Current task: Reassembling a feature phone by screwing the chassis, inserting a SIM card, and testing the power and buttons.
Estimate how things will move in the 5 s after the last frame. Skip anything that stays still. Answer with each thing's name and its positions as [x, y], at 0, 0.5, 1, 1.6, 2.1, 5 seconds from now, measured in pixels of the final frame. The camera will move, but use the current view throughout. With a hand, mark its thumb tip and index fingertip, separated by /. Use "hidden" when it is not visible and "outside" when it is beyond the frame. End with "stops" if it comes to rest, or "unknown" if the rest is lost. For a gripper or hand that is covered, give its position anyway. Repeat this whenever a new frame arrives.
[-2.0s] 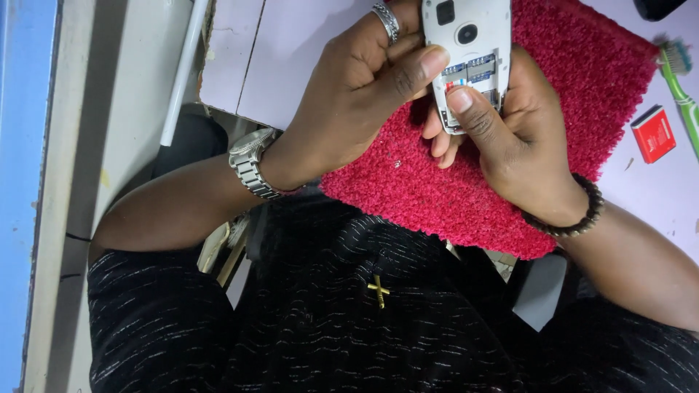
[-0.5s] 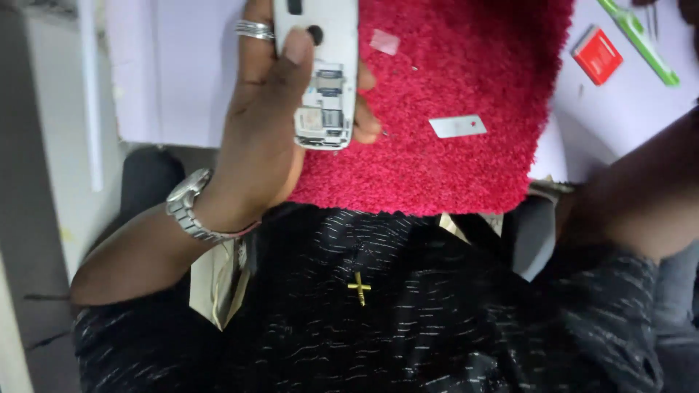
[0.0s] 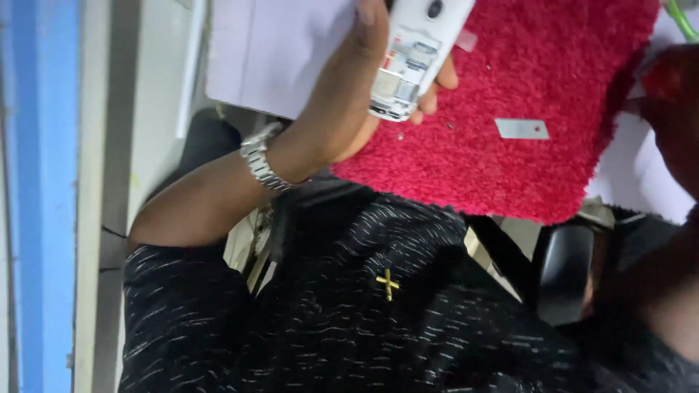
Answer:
black and white feature phone: [417, 49] [441, 81] [470, 93] [480, 97] [486, 99] [427, 49]
red phone battery: [662, 76] [638, 82] [569, 99] [477, 120] [473, 124] [463, 75]
left hand: [372, 26]/[452, 43] [409, 72]/[475, 77] [442, 72]/[494, 99] [447, 88]/[444, 123] [454, 98]/[447, 130] [393, 54]/[442, 18]

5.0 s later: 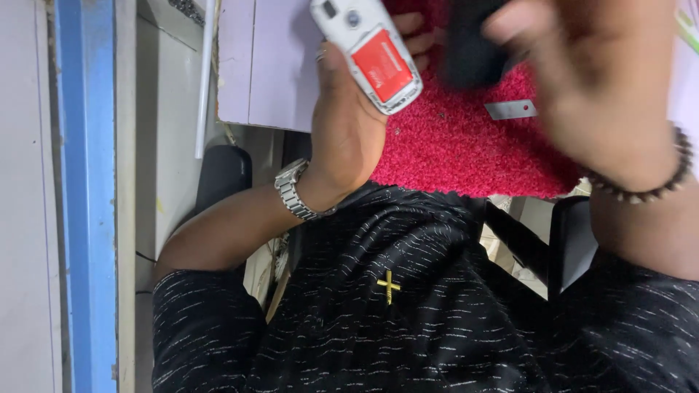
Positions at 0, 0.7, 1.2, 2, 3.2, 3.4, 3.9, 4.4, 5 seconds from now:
black and white feature phone: [366, 46] [378, 46] [391, 33] [414, 48] [408, 51] [408, 51] [408, 55] stops
black phone back cover: [476, 39] [383, 59] [392, 41] hidden hidden hidden hidden hidden hidden
left hand: [330, 58]/[376, 12] [376, 65]/[390, 48] [388, 60]/[398, 28] [421, 62]/[422, 11] [356, 19]/[401, 44] [358, 16]/[397, 49] [360, 19]/[398, 50] stops
right hand: [497, 8]/[515, 15] [382, 73]/outside [397, 60]/outside [436, 98]/[447, 43] [426, 90]/[405, 61] [426, 92]/[404, 54] stops

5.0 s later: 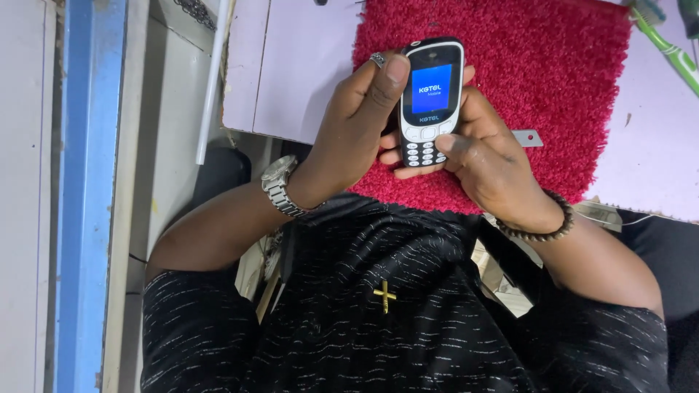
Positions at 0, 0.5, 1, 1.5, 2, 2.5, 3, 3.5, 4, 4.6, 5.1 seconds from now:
black and white feature phone: [430, 104] [439, 99] [435, 89] [452, 121] [437, 126] [458, 104] [456, 127] [463, 128] [476, 89] [471, 86] [469, 88]
black phone back cover: hidden hidden hidden [452, 116] [437, 124] [458, 104] [455, 145] hidden hidden hidden hidden
left hand: [399, 68]/[423, 92] [421, 85]/[436, 65] [435, 96]/[440, 65] [433, 114]/[432, 83] [427, 115]/[431, 102] [451, 162]/[438, 39] [435, 135]/[425, 123] [464, 140]/[465, 113] [443, 111]/[449, 84] stops
right hand: [439, 138]/[417, 99] [424, 145]/[420, 92] [415, 152]/[414, 95] [488, 133]/[490, 103] [468, 150]/[475, 107] [473, 146]/[496, 111] [477, 157]/[502, 119] [450, 179]/[445, 102] [444, 124]/[461, 68] [460, 119]/[446, 85] [466, 125]/[443, 89]

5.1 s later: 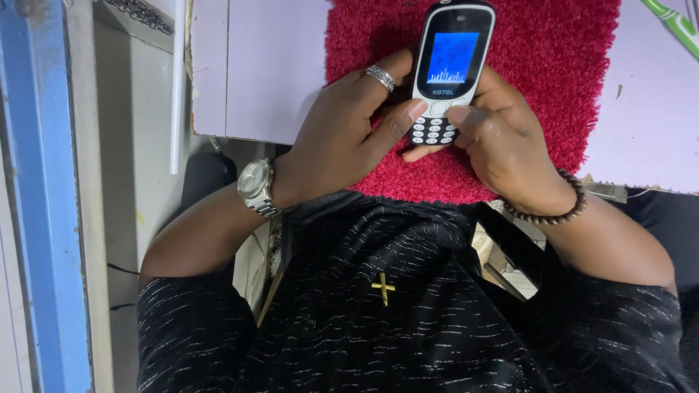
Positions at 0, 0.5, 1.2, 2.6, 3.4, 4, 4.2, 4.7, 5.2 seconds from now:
left hand: [421, 105]/[423, 70] [422, 108]/[424, 73] [422, 108]/[423, 75] [423, 108]/[422, 75] [409, 95]/[418, 91] stops

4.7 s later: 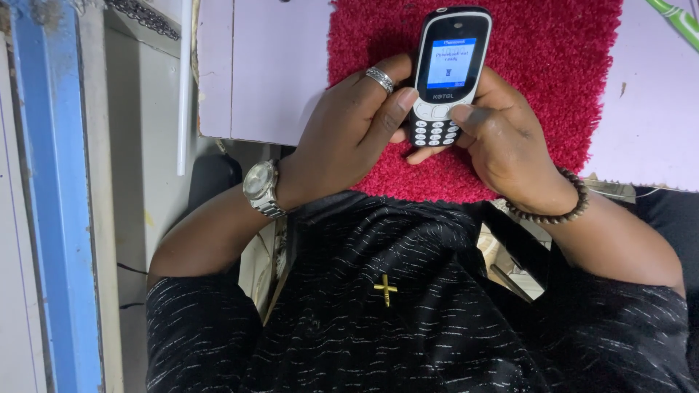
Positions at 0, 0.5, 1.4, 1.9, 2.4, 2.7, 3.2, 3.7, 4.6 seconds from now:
right hand: [453, 108]/[424, 79] [453, 111]/[423, 79] [452, 109]/[423, 82] [430, 126]/[421, 82] [426, 130]/[424, 84] [427, 129]/[425, 82] [432, 128]/[426, 80] [430, 126]/[422, 78] [439, 122]/[420, 76]

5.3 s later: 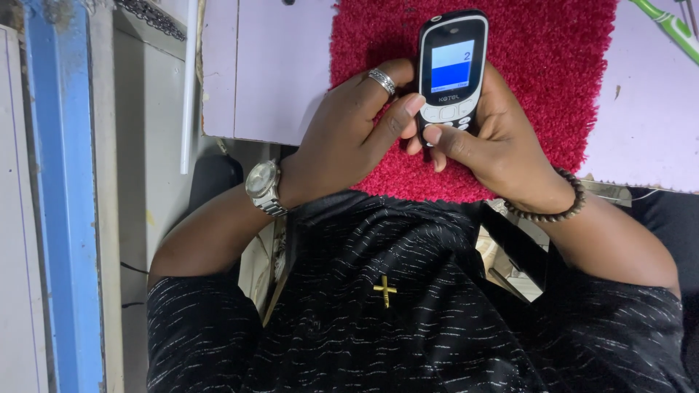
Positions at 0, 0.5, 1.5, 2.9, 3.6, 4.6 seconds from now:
left hand: [419, 100]/[426, 91] [422, 103]/[426, 98] [414, 95]/[422, 88] [408, 93]/[416, 82] [408, 94]/[420, 78] [407, 93]/[419, 75]
right hand: [423, 128]/[425, 78] [427, 128]/[428, 73] [435, 122]/[423, 79] [451, 134]/[422, 77] [452, 135]/[421, 78] [448, 125]/[423, 73]

